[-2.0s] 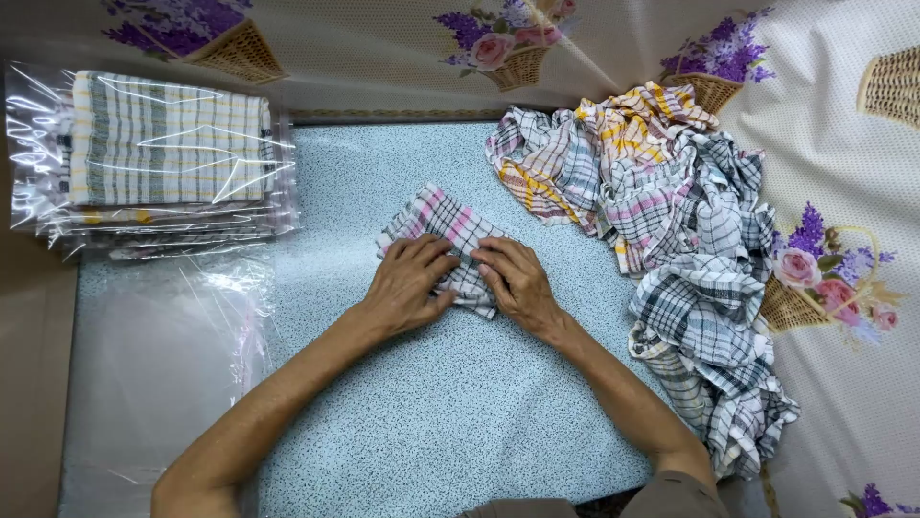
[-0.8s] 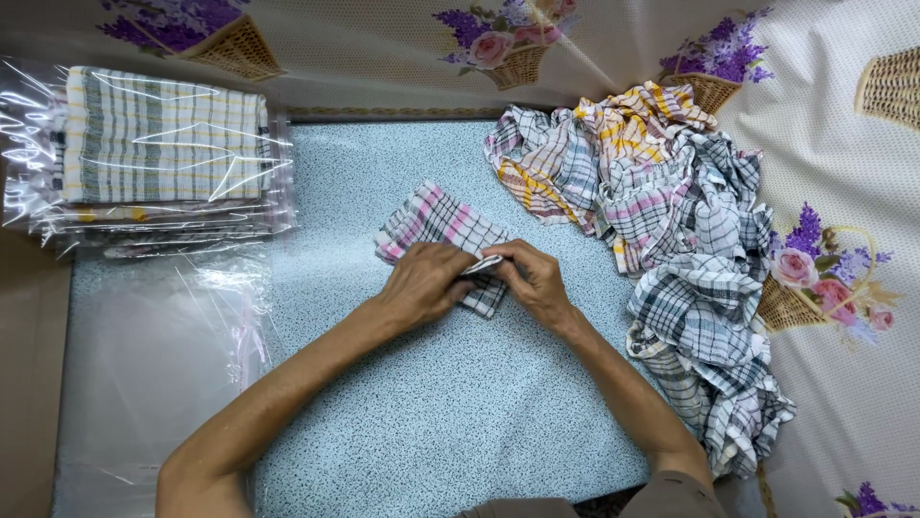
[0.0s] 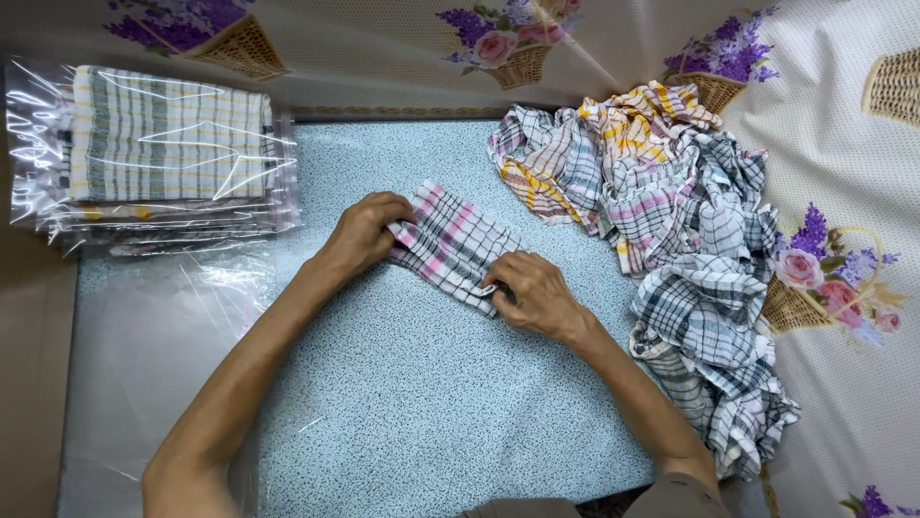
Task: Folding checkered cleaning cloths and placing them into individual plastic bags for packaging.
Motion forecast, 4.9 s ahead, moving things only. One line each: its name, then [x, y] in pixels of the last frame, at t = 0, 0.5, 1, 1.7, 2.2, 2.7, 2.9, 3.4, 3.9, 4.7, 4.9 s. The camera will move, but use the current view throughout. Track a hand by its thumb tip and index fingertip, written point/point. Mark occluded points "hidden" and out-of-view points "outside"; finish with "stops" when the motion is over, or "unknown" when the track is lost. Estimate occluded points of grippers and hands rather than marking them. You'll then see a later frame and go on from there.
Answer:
left hand: [391, 228]/[412, 225] [383, 230]/[397, 232] [381, 223]/[396, 221] [401, 237]/[408, 231] [430, 261]/[438, 245] [430, 258]/[438, 242] [430, 258]/[437, 243] [430, 258]/[437, 242] [430, 257]/[437, 244] [429, 257]/[436, 239] [426, 265]/[430, 241]
right hand: [497, 289]/[489, 284] [500, 293]/[494, 292] [485, 275]/[482, 264] [462, 292]/[462, 277] [462, 290]/[461, 276] [463, 290]/[461, 276] [462, 289]/[462, 278] [463, 289]/[462, 277] [462, 290]/[461, 278] [470, 281]/[468, 272] [487, 271]/[480, 265]

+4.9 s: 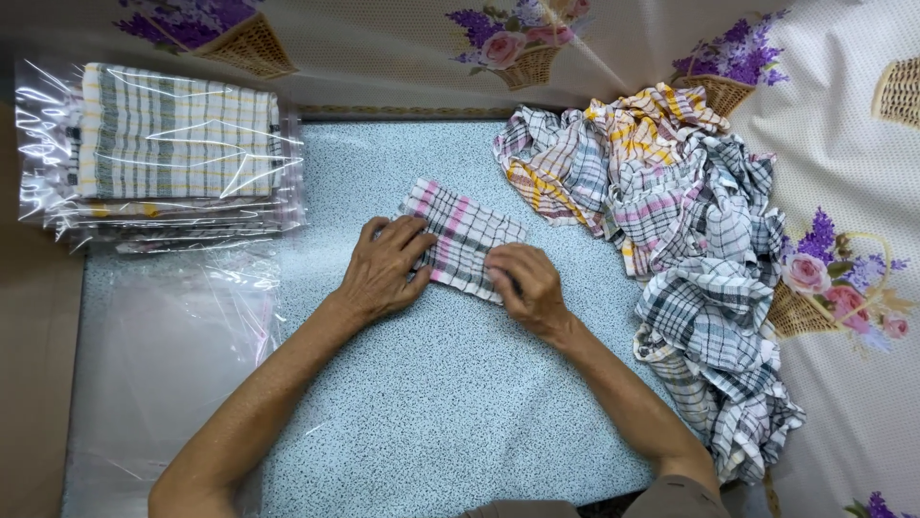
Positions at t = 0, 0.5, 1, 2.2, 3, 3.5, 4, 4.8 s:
pink and grey checkered cloth: [463, 242] [467, 245] [503, 222] [500, 248] [500, 248] [500, 248] [511, 234] [559, 250]
clear plastic bag: hidden hidden hidden [341, 314] [335, 333] [353, 332] [370, 287] [414, 224]
left hand: [431, 265]/[435, 240] [433, 272]/[442, 242] [429, 252]/[431, 230] [371, 164]/[390, 150] [361, 116]/[374, 80] [376, 132]/[403, 105] [407, 275]/[427, 259] [376, 188]/[361, 159]
right hand: [491, 271]/[485, 265] [541, 229]/[532, 223] [507, 246]/[509, 217] [404, 333]/[405, 307] [334, 389]/[317, 336] [380, 352]/[368, 340] [472, 258]/[472, 217] [515, 262]/[522, 229]

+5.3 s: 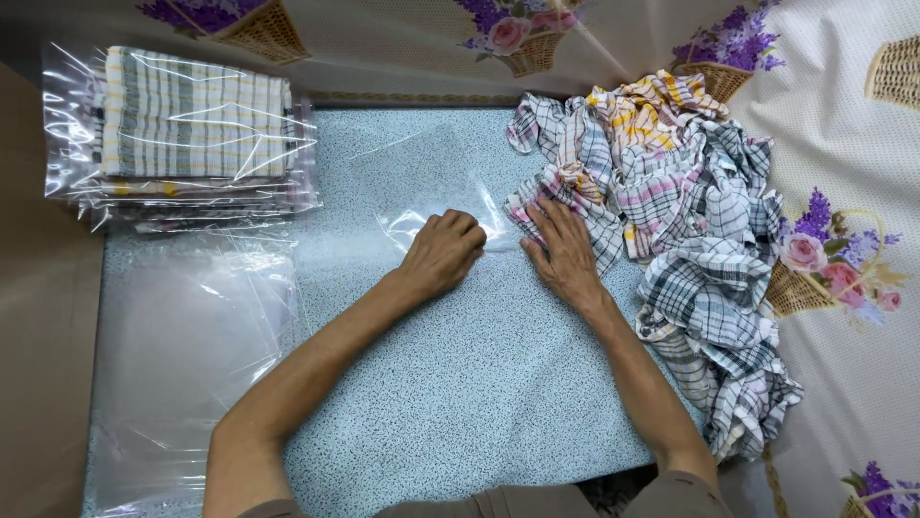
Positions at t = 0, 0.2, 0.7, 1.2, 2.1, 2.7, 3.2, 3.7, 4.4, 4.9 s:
clear plastic bag: [427, 201] [428, 201] [434, 244] [445, 260] [454, 255] [439, 256] [428, 247] [409, 224] [403, 221] [402, 219]
left hand: [478, 253]/[478, 246] [475, 239]/[473, 240] [482, 217]/[491, 223] [482, 237]/[490, 235] [482, 217]/[481, 216] [417, 171]/[432, 156] [447, 177]/[458, 161] [470, 230]/[470, 215] [473, 244]/[464, 223] [464, 232]/[460, 233]
right hand: [523, 241]/[529, 210] [526, 234]/[526, 210] [494, 255]/[500, 230] [502, 249]/[503, 228] [520, 239]/[512, 233] [484, 236]/[473, 242] [496, 218]/[475, 210] [496, 219]/[491, 193] [481, 239]/[481, 196] [486, 235]/[481, 204]

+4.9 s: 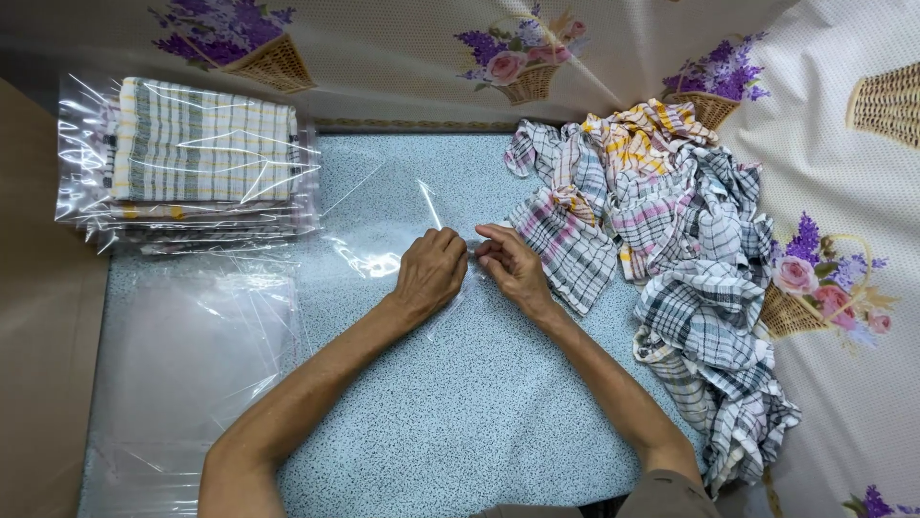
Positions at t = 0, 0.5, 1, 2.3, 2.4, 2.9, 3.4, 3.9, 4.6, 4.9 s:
pink and grey checkered cloth: [563, 250] [561, 247] [565, 240] [540, 260] [518, 258] [504, 296] [509, 289] [504, 289] [502, 303] [497, 294]
left hand: [463, 254]/[459, 256] [464, 244]/[459, 248] [464, 243]/[457, 244] [463, 249]/[459, 252] [463, 249]/[459, 250] [460, 245]/[458, 246] [457, 246]/[453, 248] [465, 253]/[452, 241] [450, 237]/[448, 240] [456, 246]/[450, 239]
right hand: [485, 257]/[480, 228] [497, 243]/[498, 220] [554, 249]/[539, 232] [544, 257]/[545, 242] [525, 269]/[521, 257] [491, 290]/[473, 272] [510, 268]/[497, 244] [466, 310]/[459, 268] [465, 327]/[455, 285] [459, 316]/[451, 274]

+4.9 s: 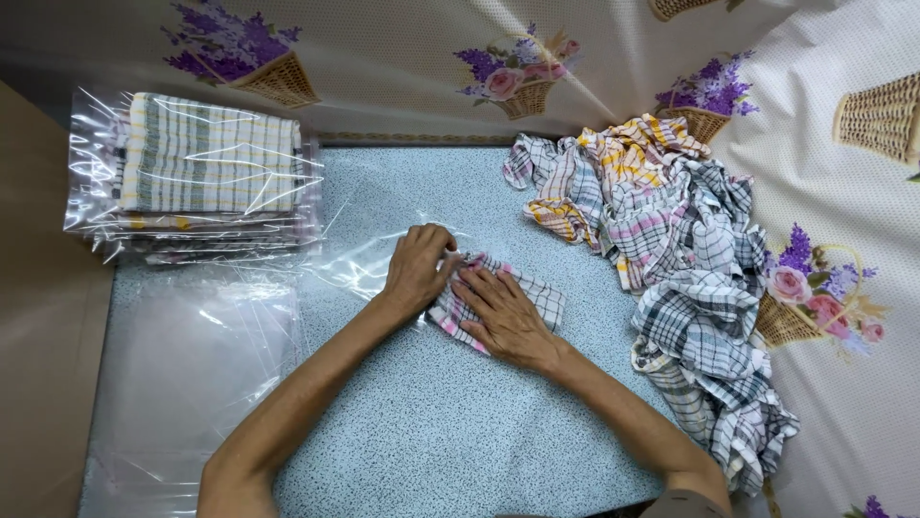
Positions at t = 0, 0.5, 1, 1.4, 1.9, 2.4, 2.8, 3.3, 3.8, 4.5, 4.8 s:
pink and grey checkered cloth: [496, 305] [515, 311] [501, 310] [482, 301] [483, 318] [463, 304] [437, 291] [434, 285] [425, 270] stops
clear plastic bag: [391, 256] [394, 262] [391, 252] [394, 256] [412, 269] [426, 272] [427, 275] [422, 270] stops
left hand: [455, 259]/[450, 252] [458, 267]/[451, 256] [455, 256]/[450, 257] [452, 253]/[447, 252] [480, 276]/[476, 276] [375, 192]/[381, 186] [381, 199]/[386, 191] [381, 200]/[388, 192] [381, 200]/[384, 189] [385, 205]/[386, 195] [390, 212]/[388, 199]
right hand: [459, 327]/[451, 286] [481, 330]/[474, 290] [464, 330]/[456, 288] [431, 316]/[431, 277] [442, 332]/[438, 306] [417, 315]/[418, 267] [380, 304]/[374, 259] [387, 302]/[388, 240] [393, 281]/[384, 259] [402, 278]/[391, 235] [400, 269]/[391, 245]

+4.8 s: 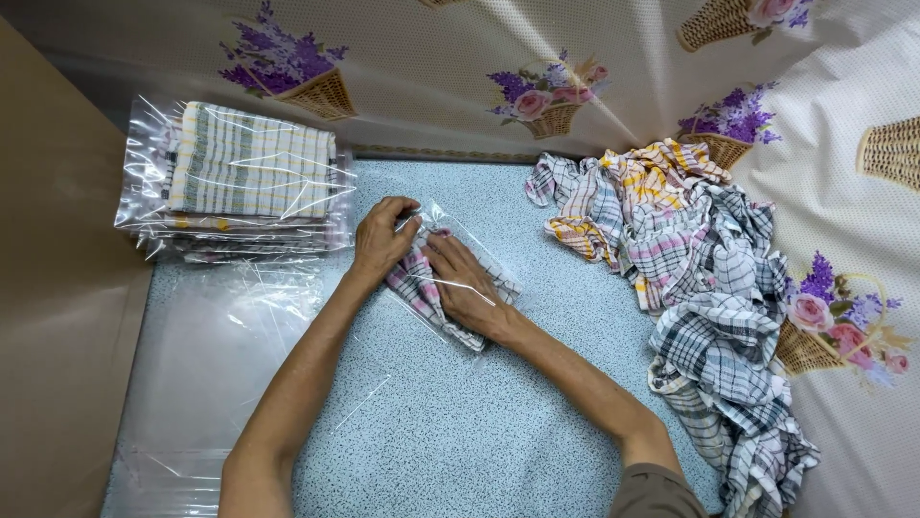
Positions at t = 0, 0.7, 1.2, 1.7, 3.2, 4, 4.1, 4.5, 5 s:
left hand: [417, 221]/[416, 209] [415, 218]/[417, 209] [417, 216]/[419, 207] [416, 218]/[418, 209] [417, 223]/[426, 207] [438, 229]/[433, 215] [440, 230]/[436, 217] [450, 226]/[442, 208] [472, 258]/[454, 219]
right hand: [426, 277]/[419, 253] [429, 276]/[414, 256] [423, 291]/[393, 277] [420, 290]/[410, 265] [425, 282]/[412, 254] [421, 310]/[427, 255] [416, 307]/[420, 262] [413, 303]/[413, 258] [503, 322]/[493, 291]

